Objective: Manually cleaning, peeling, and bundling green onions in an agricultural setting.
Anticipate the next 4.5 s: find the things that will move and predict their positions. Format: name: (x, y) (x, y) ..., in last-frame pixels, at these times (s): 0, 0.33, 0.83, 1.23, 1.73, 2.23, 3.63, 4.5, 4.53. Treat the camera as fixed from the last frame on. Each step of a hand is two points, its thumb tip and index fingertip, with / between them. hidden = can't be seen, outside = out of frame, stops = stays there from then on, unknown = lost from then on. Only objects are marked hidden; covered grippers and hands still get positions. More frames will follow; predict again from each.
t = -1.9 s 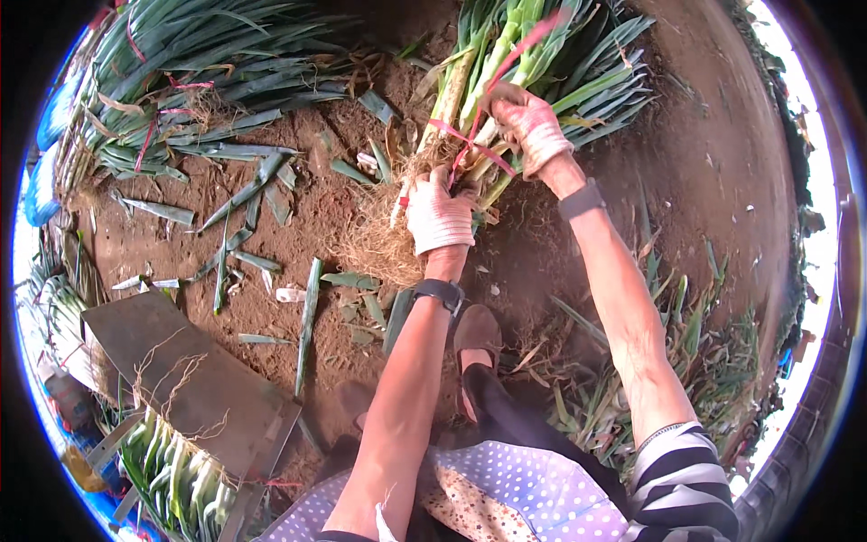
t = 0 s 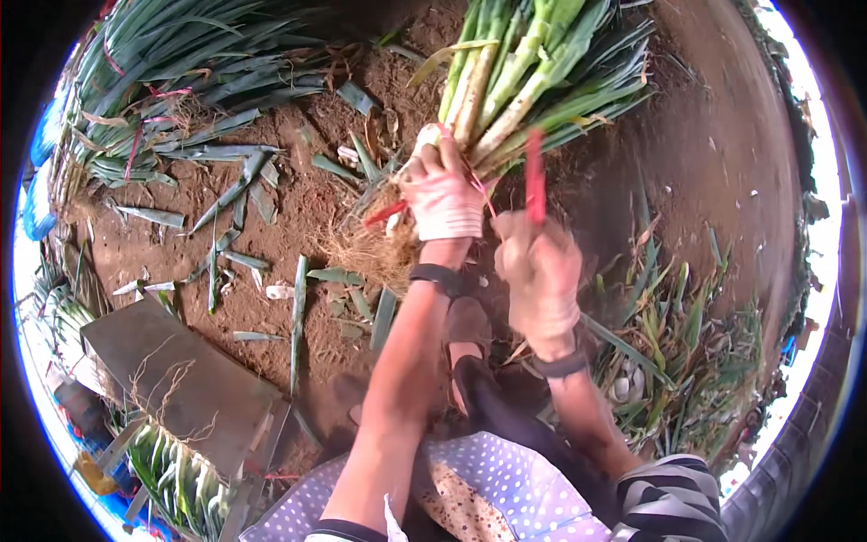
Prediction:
bunch of unpeeled green onions: (499, 92) (480, 113) (475, 114) (470, 119) (470, 119) (507, 153) (502, 170) (494, 165) (501, 166)
red plastic string: (499, 217) (499, 194) (495, 190) (488, 188) (543, 230) (583, 228) (525, 222) (462, 280) (468, 280)
left hand: (465, 172)/(440, 141) (458, 186)/(450, 180) (455, 179)/(440, 167) (467, 206)/(467, 222) (511, 232)/(494, 180) (518, 216)/(516, 189) (537, 303)/(520, 292) (518, 213)/(510, 194) (518, 213)/(509, 195)
right hand: (522, 223)/(513, 230) (570, 192)/(546, 180) (569, 189)/(548, 176) (575, 166)/(551, 158) (622, 216)/(593, 212) (571, 263)/(563, 292) (640, 222)/(621, 216) (479, 304)/(473, 308) (479, 310)/(475, 319)

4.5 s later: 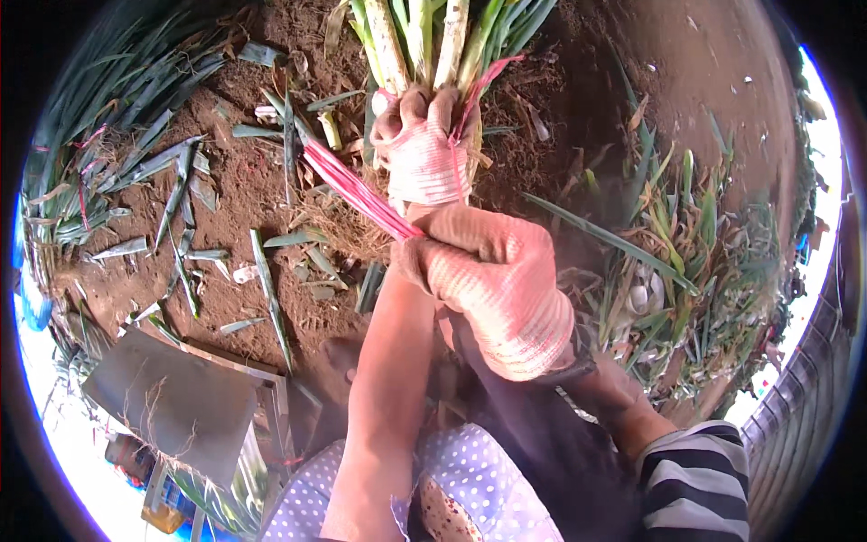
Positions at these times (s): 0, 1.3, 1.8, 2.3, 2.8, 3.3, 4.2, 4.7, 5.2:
bunch of unpeeled green onions: (428, 65) (422, 73) (429, 67) (425, 64) (433, 65) (431, 66) (408, 62) stops
red plastic string: (382, 213) (476, 164) (509, 99) (472, 104) (493, 123) (444, 123) (422, 124) (422, 119) (423, 94)
left hand: (471, 116)/(453, 97) (436, 147)/(416, 111) (446, 123)/(435, 110) (441, 113)/(428, 108) (444, 126)/(435, 109) (446, 126)/(439, 120) (380, 119)/(393, 112) (297, 106)/(330, 115) (401, 112)/(417, 163)
right hand: (404, 249)/(405, 261) (502, 199)/(498, 203) (658, 100)/(614, 83) (518, 133)/(546, 96) (454, 145)/(452, 166) (507, 149)/(500, 139) (418, 72)/(413, 72) (481, 47)/(464, 42) outside/(423, 4)

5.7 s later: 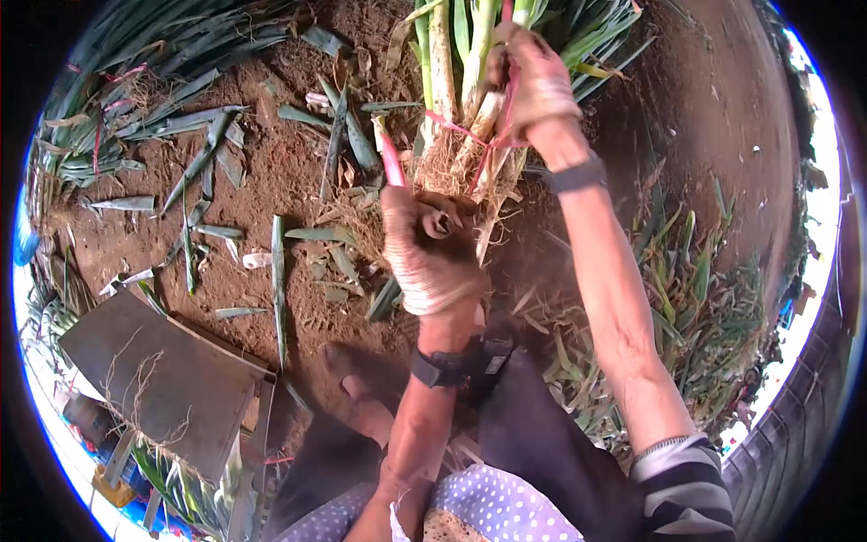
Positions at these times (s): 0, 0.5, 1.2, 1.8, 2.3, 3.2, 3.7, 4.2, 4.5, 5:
bunch of unpeeled green onions: (467, 84) (467, 84) (497, 80) (482, 84) (504, 100) (557, 91) stops
red plastic string: (488, 145) (509, 140) (547, 126) (544, 182) (611, 240) (628, 374) (532, 204) (560, 205) (631, 435) (120, 505)
left hand: (386, 193)/(421, 206) (444, 96)/(483, 95) (474, 154)/(466, 125) (478, 158)/(487, 141) (394, 111)/(398, 102) unknown
right hand: (512, 32)/(497, 38) (510, 170)/(520, 135) (511, 171)/(528, 125) (512, 188)/(508, 171) (679, 281)/(672, 289) (722, 364)/(740, 340) (556, 240)/(572, 209) (557, 204)/(563, 216) (660, 395)/(660, 389) (706, 509)/(724, 494)

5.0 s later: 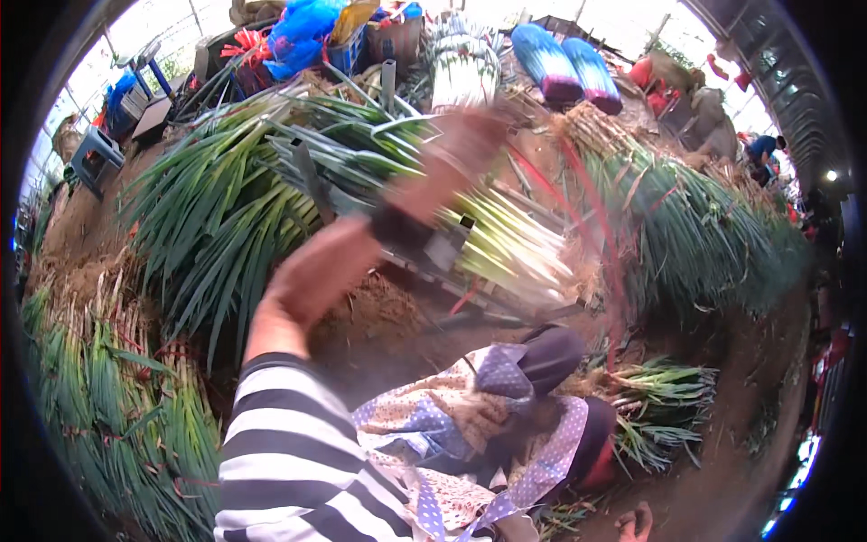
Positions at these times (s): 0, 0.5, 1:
left hand: (487, 157)/(497, 144) (470, 160)/(477, 183) (659, 384)/(655, 392)
right hand: (626, 517)/(641, 501) (592, 509)/(594, 502) (576, 451)/(574, 447)

